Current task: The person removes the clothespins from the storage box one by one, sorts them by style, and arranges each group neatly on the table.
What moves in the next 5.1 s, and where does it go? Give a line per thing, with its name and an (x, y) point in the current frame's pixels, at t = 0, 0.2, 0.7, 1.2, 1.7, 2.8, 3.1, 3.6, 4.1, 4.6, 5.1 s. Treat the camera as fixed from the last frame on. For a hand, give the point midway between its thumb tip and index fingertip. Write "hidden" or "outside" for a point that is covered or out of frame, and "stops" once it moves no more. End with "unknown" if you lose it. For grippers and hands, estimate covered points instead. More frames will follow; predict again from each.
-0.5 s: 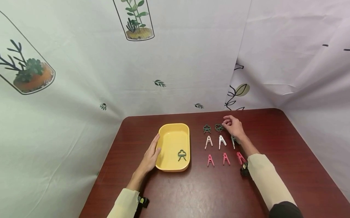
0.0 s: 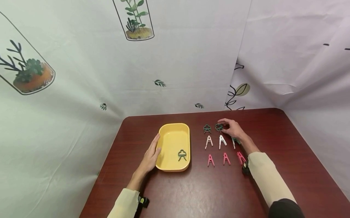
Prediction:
right hand: (219, 127) (219, 127) (219, 127) (221, 126) (220, 118) (179, 144) (178, 150) (177, 154) (180, 157) (175, 157) (167, 143)

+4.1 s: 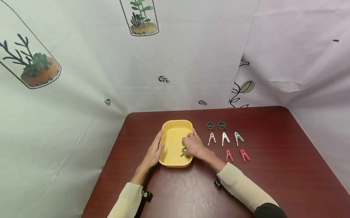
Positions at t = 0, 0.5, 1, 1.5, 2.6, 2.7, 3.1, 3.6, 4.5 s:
dark green flower-shaped clothespin: (184, 151) (180, 151) (180, 152) (178, 152) (174, 151) (174, 150) (171, 148) stops
right hand: (183, 153) (178, 153) (170, 139) (175, 145) (173, 146) (172, 146) (169, 147) stops

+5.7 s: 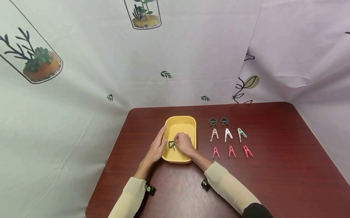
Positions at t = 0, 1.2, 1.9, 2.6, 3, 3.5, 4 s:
dark green flower-shaped clothespin: (172, 145) (173, 133) (195, 113) (224, 110) (234, 113) (237, 119) (237, 120)
right hand: (174, 144) (175, 131) (199, 112) (230, 109) (240, 112) (242, 118) (241, 120)

